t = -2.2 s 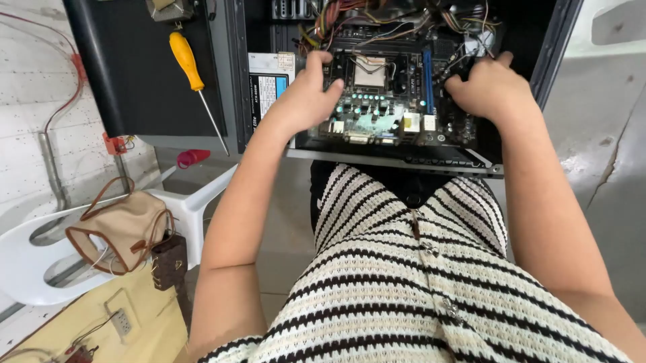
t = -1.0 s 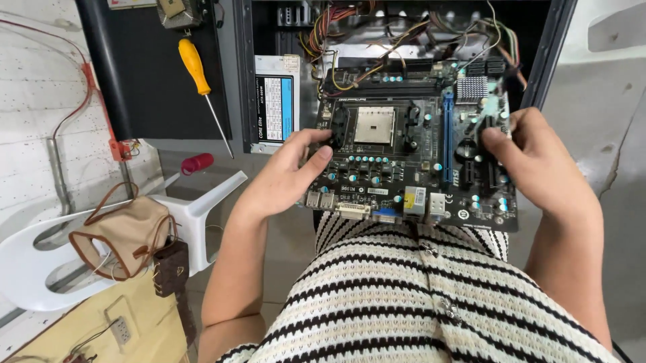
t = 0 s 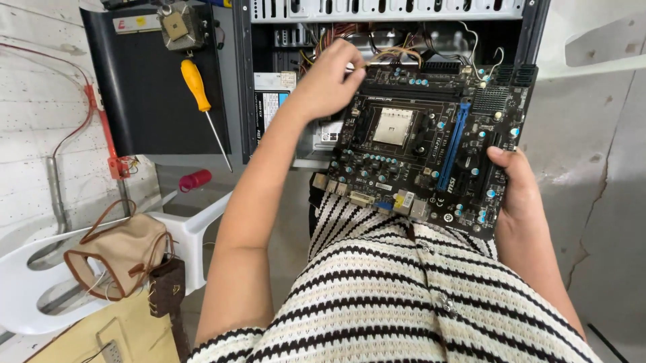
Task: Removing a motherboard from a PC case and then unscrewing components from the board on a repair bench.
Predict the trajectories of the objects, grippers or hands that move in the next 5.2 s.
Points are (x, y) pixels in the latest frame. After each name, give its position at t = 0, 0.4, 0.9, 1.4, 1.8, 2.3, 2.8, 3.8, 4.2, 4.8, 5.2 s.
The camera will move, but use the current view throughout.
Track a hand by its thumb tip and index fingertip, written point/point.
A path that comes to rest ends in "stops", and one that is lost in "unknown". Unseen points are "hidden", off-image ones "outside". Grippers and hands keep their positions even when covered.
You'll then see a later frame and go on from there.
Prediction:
black MSI motherboard: (426, 143) (426, 149) (421, 155) (442, 159) (436, 140) (224, 140) (167, 119) (201, 105) (185, 114) (207, 91) (195, 86)
yellow-handled screwdriver: (203, 105) (203, 105) (203, 105) (203, 105) (203, 105) (203, 105) (154, 94) (61, 69) stops
bundle of multicoloured power cables: (361, 50) (369, 36) hidden hidden hidden (430, 73) stops
left hand: (364, 74)/(364, 74) (354, 30)/(345, 23) (440, 51)/(451, 48) (428, 29)/outside (320, 132)/(337, 127) (151, 149)/(164, 147) (107, 120)/(121, 119) (139, 81)/(145, 76) (160, 78)/(164, 76) (158, 84)/(156, 77) (134, 77)/(141, 72)
right hand: (493, 154)/(491, 144) (513, 158)/(490, 148) (510, 163)/(485, 151) (527, 161)/(491, 133) (503, 155)/(480, 118) (298, 143)/(302, 133) (216, 108)/(223, 100) (250, 100)/(259, 94) (201, 94)/(214, 88) (249, 78)/(256, 75) (244, 74)/(248, 73)

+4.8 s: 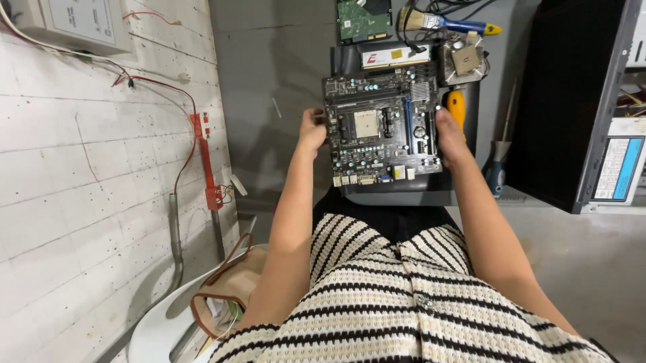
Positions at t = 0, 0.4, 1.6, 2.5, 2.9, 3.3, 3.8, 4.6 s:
black MSI motherboard: (384, 125) (382, 122) (380, 114) (376, 114) stops
yellow-handled screwdriver: (457, 119) (457, 119) (457, 119) (460, 135) (443, 144) (475, 168) (416, 187) (375, 222)
left hand: (331, 120)/(321, 112) (322, 115)/(324, 109) (328, 93)/(326, 95) (330, 89)/(319, 89) (324, 96)/(320, 96) (377, 141)/(374, 106) (379, 144)/(370, 100) (377, 144)/(367, 101)
right hand: (443, 111)/(438, 106) (440, 107)/(435, 105) (421, 118)/(437, 105) (448, 112)/(466, 98) (448, 115)/(475, 93) (524, 106)/(589, 84) (457, 108)/(503, 99) (455, 100)/(428, 80)

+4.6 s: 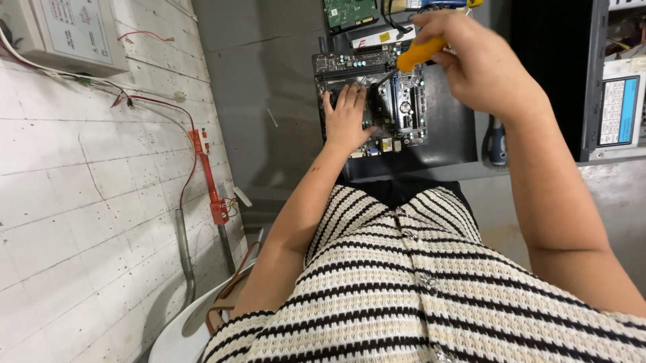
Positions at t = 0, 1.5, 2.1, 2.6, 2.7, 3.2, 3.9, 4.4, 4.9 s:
yellow-handled screwdriver: (410, 59) (412, 59) (410, 51) (423, 42) (424, 42) (515, 23) (449, 87) (442, 94) (440, 87)
left hand: (377, 128)/(363, 87) (431, 56)/(413, 18) (427, 52)/(409, 30) (420, 58)/(418, 29) (424, 61)/(417, 28) (376, 87)/(373, 84) (377, 118)/(379, 81) stops
right hand: (450, 55)/(423, 37) (447, 45)/(415, 28) (421, 70)/(447, 13) (408, 65)/(444, 9) (420, 52)/(449, 9) (546, 13)/outside (461, 83)/(473, 55) (454, 91)/(465, 64) (449, 82)/(460, 57)

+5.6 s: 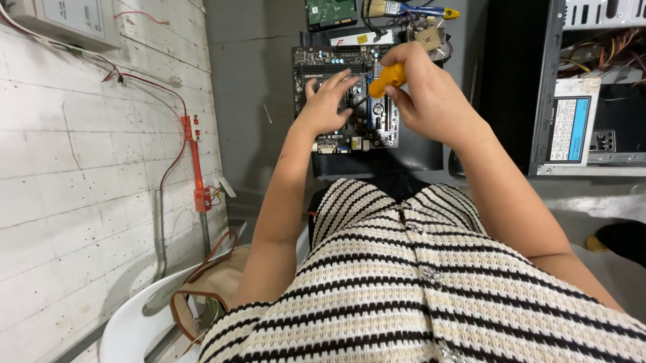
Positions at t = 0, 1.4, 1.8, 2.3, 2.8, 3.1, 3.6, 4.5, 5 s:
yellow-handled screwdriver: (382, 86) (364, 73) (358, 75) (356, 84) (371, 71) (380, 80) (458, 69) (433, 69) (397, 68)
left hand: (353, 113)/(360, 76) (375, 85)/(366, 72) (380, 84)/(367, 78) (382, 86)/(377, 78) (384, 82)/(376, 72) (374, 116)/(364, 60) (350, 115)/(358, 75) (357, 94)/(350, 80) (357, 96)/(350, 80)
right hand: (391, 87)/(389, 64) (385, 83)/(343, 55) (385, 88)/(360, 70) (386, 76)/(367, 25) (377, 86)/(371, 25) (386, 77)/(394, 40) (479, 58)/(508, 22) (459, 62)/(481, 32) (412, 62)/(423, 41)

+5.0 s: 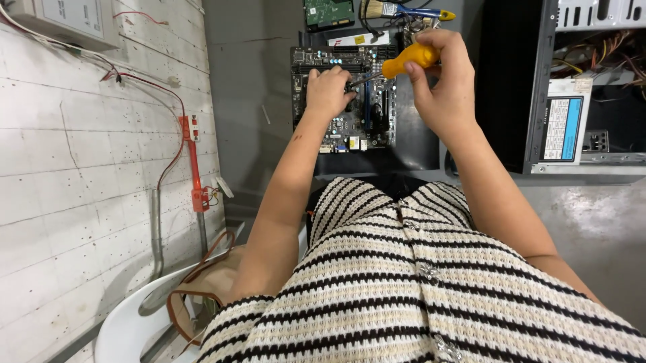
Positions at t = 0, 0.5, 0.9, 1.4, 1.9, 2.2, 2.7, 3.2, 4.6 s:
yellow-handled screwdriver: (396, 67) (393, 68) (390, 68) (395, 70) (398, 68) (379, 52) (382, 45) (389, 43) (539, 73)
left hand: (355, 95)/(349, 80) (357, 96)/(351, 81) (356, 96)/(351, 81) (357, 96)/(351, 82) (357, 96)/(352, 79) (382, 70)/(384, 22) (392, 60)/(386, 27) (382, 58)/(387, 30) (356, 89)/(354, 75)
right hand: (410, 60)/(421, 40) (406, 63)/(415, 44) (403, 65)/(412, 45) (411, 69)/(419, 51) (417, 70)/(415, 46) (393, 52)/(383, 13) (404, 55)/outside (381, 53)/(402, 13) (585, 70)/(597, 56)

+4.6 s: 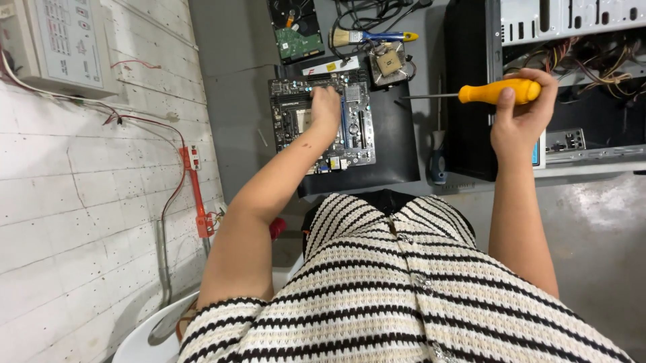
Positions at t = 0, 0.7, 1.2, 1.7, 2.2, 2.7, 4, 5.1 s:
yellow-handled screwdriver: (474, 94) (473, 95) (474, 96) (476, 95) (366, 99) (354, 98) (407, 49) (417, 111)
left hand: (330, 114)/(328, 101) (321, 112)/(327, 110) (330, 114)/(322, 101) (326, 113)/(324, 107) (327, 115)/(327, 107) (327, 116)/(327, 107) (330, 108)/(326, 99) (327, 125)/(329, 126)
right hand: (510, 89)/(522, 75) (504, 90)/(518, 76) (503, 92)/(517, 78) (511, 93)/(531, 77) (379, 98)/(392, 76) (364, 96)/(367, 73) (417, 58)/(438, 33) (443, 111)/(462, 87)

